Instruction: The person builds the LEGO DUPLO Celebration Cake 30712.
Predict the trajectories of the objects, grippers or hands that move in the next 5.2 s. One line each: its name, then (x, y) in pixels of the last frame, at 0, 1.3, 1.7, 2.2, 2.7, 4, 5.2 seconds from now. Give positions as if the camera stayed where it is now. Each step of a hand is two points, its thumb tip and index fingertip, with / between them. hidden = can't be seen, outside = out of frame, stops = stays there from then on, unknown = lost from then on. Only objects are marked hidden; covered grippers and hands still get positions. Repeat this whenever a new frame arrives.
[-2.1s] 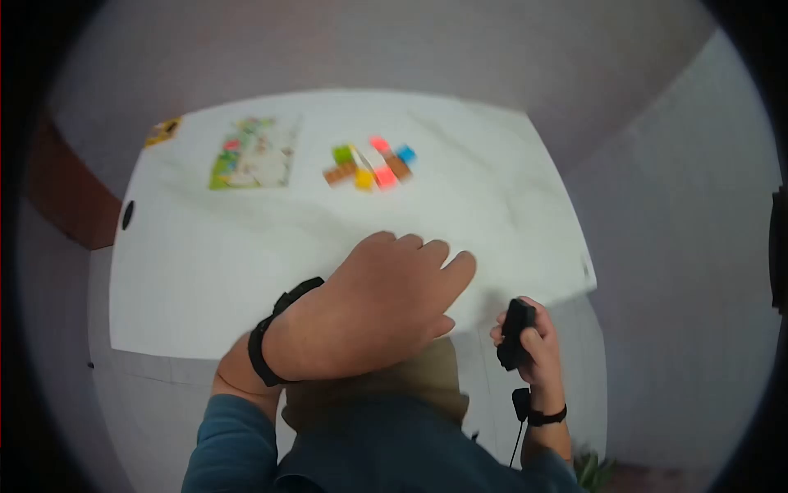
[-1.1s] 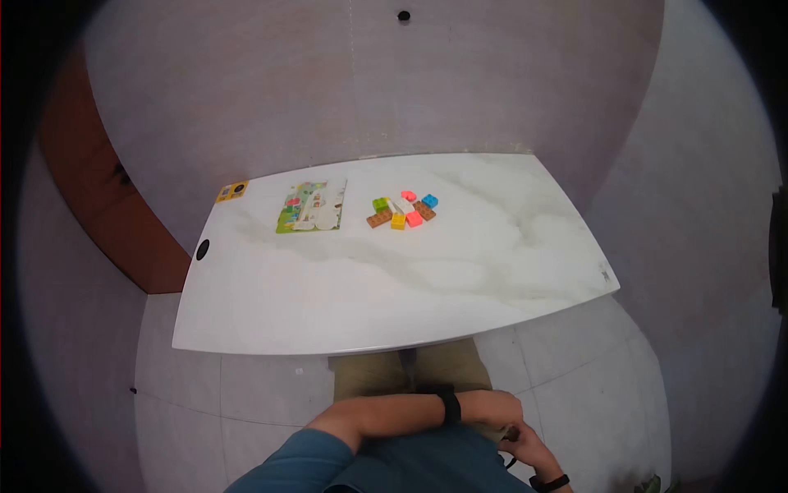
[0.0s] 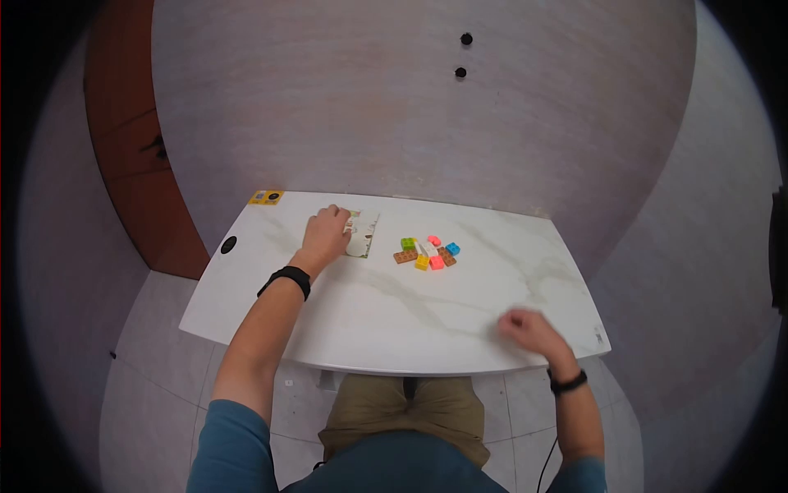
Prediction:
green brick: (408, 244) (408, 244) (408, 244) (408, 244) (408, 244) (404, 247) (426, 249)
coral square brick: (436, 263) (436, 263) (436, 263) (436, 263) (436, 263) (442, 245) (431, 227)
blue brick: (452, 249) (452, 249) (452, 249) (452, 249) (452, 249) (452, 249) (435, 231)
brown plate: (446, 256) (446, 256) (446, 256) (446, 256) (446, 256) (459, 253) (448, 274)
white toy candle with yellow flame: (419, 248) (419, 248) (419, 248) (419, 248) (419, 248) (414, 230) (428, 203)
left hand: (345, 232)/(346, 215) (381, 228)/(377, 232) (382, 231)/(379, 234) (384, 231)/(381, 234) (395, 221)/(381, 211) (406, 272)/(412, 243) (416, 272)/(423, 250)
right hand: (501, 322)/(501, 325) (480, 236)/(481, 241) (477, 241)/(480, 245) (477, 239)/(479, 244) (470, 232)/(475, 233) (455, 255)/(453, 240) (450, 250)/(442, 233)

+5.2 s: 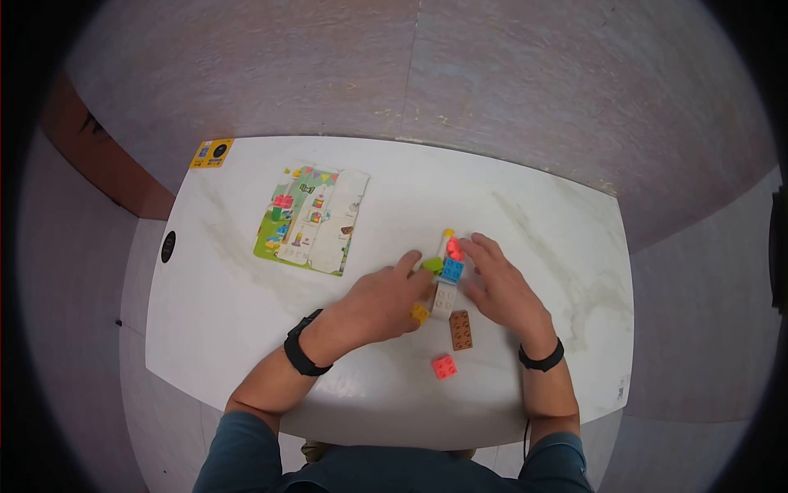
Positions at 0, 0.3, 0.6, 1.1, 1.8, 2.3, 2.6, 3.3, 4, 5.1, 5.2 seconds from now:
green brick: (433, 264) (429, 256) (418, 253) (418, 253) (426, 250) hidden hidden hidden hidden hidden hidden
coral square brick: (445, 366) (445, 366) (445, 366) (445, 366) (445, 366) (445, 366) (445, 366) (445, 366) (445, 366) (426, 355) (424, 354)
blue brick: (451, 270) (450, 294) (456, 292) (456, 292) (456, 292) (455, 287) (451, 299) (466, 297) (478, 282) stops
white brick: (443, 299) (439, 318) (439, 318) (439, 318) (439, 318) (439, 318) (439, 318) (439, 318) (445, 327) (446, 306) (445, 307)
white toy candle with yellow flame: (443, 244) (432, 233) (432, 233) (432, 233) (418, 221) (424, 267) stops
left hand: (410, 319)/(427, 278) (408, 314)/(426, 257) (405, 317)/(421, 267) (409, 326)/(429, 286) (436, 260)/(423, 225) (418, 289)/(424, 281) (412, 292)/(425, 279) (389, 296)/(400, 278) (406, 290)/(404, 281) (421, 294)/(419, 280) (419, 290)/(416, 279)
right hand: (472, 283)/(463, 247) (467, 303)/(454, 275) (483, 339)/(483, 318) (443, 347)/(449, 344) (461, 337)/(464, 323) (463, 300)/(458, 264) (463, 306)/(450, 280) (475, 314)/(468, 288) (461, 333)/(441, 313) (431, 350)/(430, 324) (433, 352)/(432, 326)

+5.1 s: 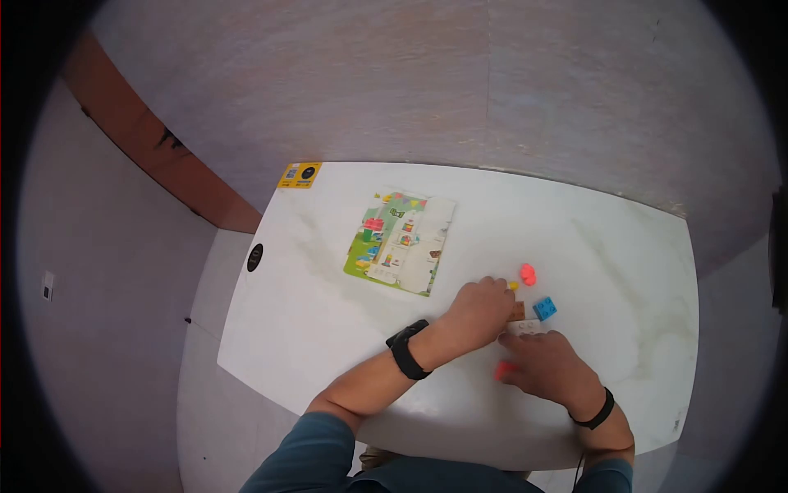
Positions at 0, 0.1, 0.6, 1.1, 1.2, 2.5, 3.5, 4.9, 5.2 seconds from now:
green brick: hidden hidden (478, 298) (478, 304) (478, 305) (476, 267) stops
yellow brick: hidden hidden hidden hidden (475, 327) (476, 289) hidden (501, 319) (504, 320)
coral square brick: (502, 371) (501, 371) (530, 327) (551, 332) (544, 326) (544, 326) (519, 326) stops
white brick: (524, 328) (523, 328) (535, 313) (545, 298) stops
brown plate: (517, 312) (514, 314) (501, 344) (500, 366) (500, 366) (515, 372) (503, 370) stops
brown plate: (535, 358) (535, 358) (535, 358) (539, 363) (531, 366) (543, 328) hidden hidden hidden
left hand: (501, 317)/(500, 304) (499, 313)/(497, 303) (484, 340)/(483, 329) (482, 344)/(489, 316) (466, 328)/(469, 298) (501, 368)/(506, 361) (472, 303)/(477, 288) (492, 322)/(504, 298) (491, 323)/(507, 301)
right hand: (505, 371)/(507, 345) (507, 373)/(509, 348) (534, 333)/(534, 314) (553, 346)/(555, 338) (544, 363)/(547, 357) (559, 329)/(553, 317) (527, 333)/(518, 319) (522, 327)/(520, 312) (527, 326)/(523, 312)

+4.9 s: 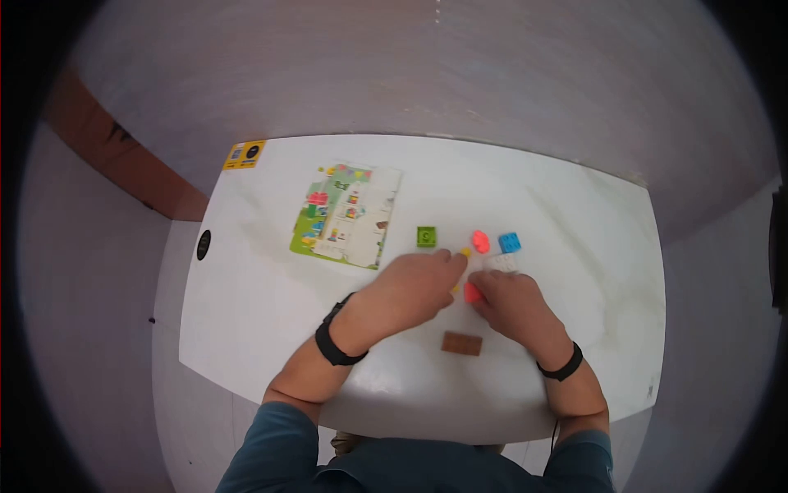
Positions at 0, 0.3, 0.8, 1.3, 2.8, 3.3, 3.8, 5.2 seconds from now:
yellow brick: (456, 290) (458, 291) (462, 285) (453, 295) (450, 299) (454, 296) (451, 294) (452, 273)
brown plate: (462, 344) (462, 344) (460, 344) (443, 356) stops
left hand: (446, 294)/(457, 267) (445, 295)/(460, 270) (446, 288)/(459, 267) (437, 290)/(447, 278) (433, 300)/(446, 269) (443, 297)/(441, 284) (439, 296)/(439, 281) (443, 281)/(461, 257)
right hand: (479, 297)/(476, 281) (484, 296)/(479, 281) (475, 358)/(486, 339) (460, 358)/(463, 346) (460, 364)/(462, 347) (499, 296)/(496, 286) (490, 302)/(493, 289) (492, 302)/(481, 257)

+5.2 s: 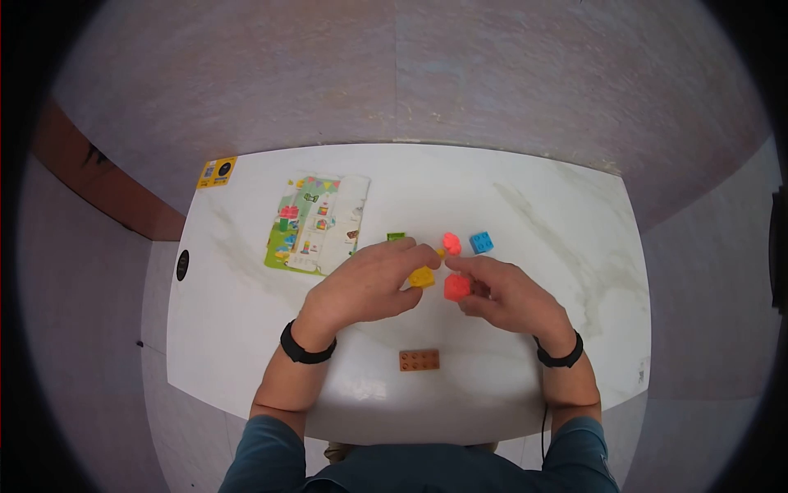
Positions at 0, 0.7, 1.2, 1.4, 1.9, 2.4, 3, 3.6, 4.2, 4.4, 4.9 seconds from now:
yellow brick: (422, 277) (438, 270) (436, 263) (431, 264) (428, 263) (433, 253) (423, 303) stops
coral square brick: (457, 287) (456, 289) (460, 281) (466, 281) (475, 275) (459, 287) (452, 297) (454, 310) stops
blue brick: (480, 242) (480, 242) (480, 242) (480, 242) (480, 242) (480, 242) (480, 242) (480, 243) (486, 257) stops
left hand: (414, 286)/(430, 261) (423, 274)/(444, 256) (435, 286)/(445, 236) (438, 286)/(438, 241) (434, 280)/(428, 241) (426, 267)/(430, 231) (409, 303)/(420, 284) (415, 307)/(421, 282) (398, 293)/(402, 258) (379, 273)/(378, 239) (390, 259)/(404, 227)
right hand: (465, 303)/(450, 260) (466, 305)/(454, 264) (470, 292)/(452, 254) (481, 290)/(454, 259) (490, 265)/(462, 250) (460, 305)/(462, 248) (464, 306)/(454, 284) (505, 256)/(492, 231) (494, 264)/(488, 245) (495, 264)/(489, 246) (496, 259)/(486, 237)

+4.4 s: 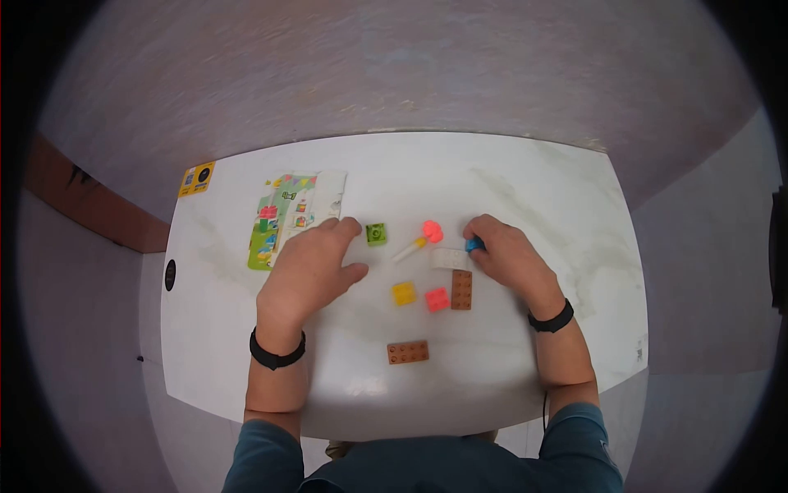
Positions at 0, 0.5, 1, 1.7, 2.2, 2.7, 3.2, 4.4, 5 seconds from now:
green brick: (376, 234) (380, 239) (403, 244) (402, 272) (415, 260) (400, 228) (402, 237) hidden (341, 275)
blue brick: (474, 244) (471, 239) (475, 244) (477, 245) (478, 247) (478, 247) (478, 243) (481, 251) (445, 289)
left hand: (357, 267)/(354, 233) (369, 252)/(381, 218) (394, 261)/(410, 227) (397, 289)/(408, 259) (418, 285)/(430, 239) (402, 232)/(409, 210) (393, 224)/(399, 215) (368, 284)/(367, 267) (444, 300)/(454, 262)
right hand: (478, 250)/(471, 231) (478, 244)/(466, 222) (486, 246)/(471, 227) (487, 252)/(474, 227) (487, 251)/(472, 228) (487, 252)/(473, 234) (492, 248)/(477, 228) (494, 258)/(483, 239) (461, 294)/(446, 270)

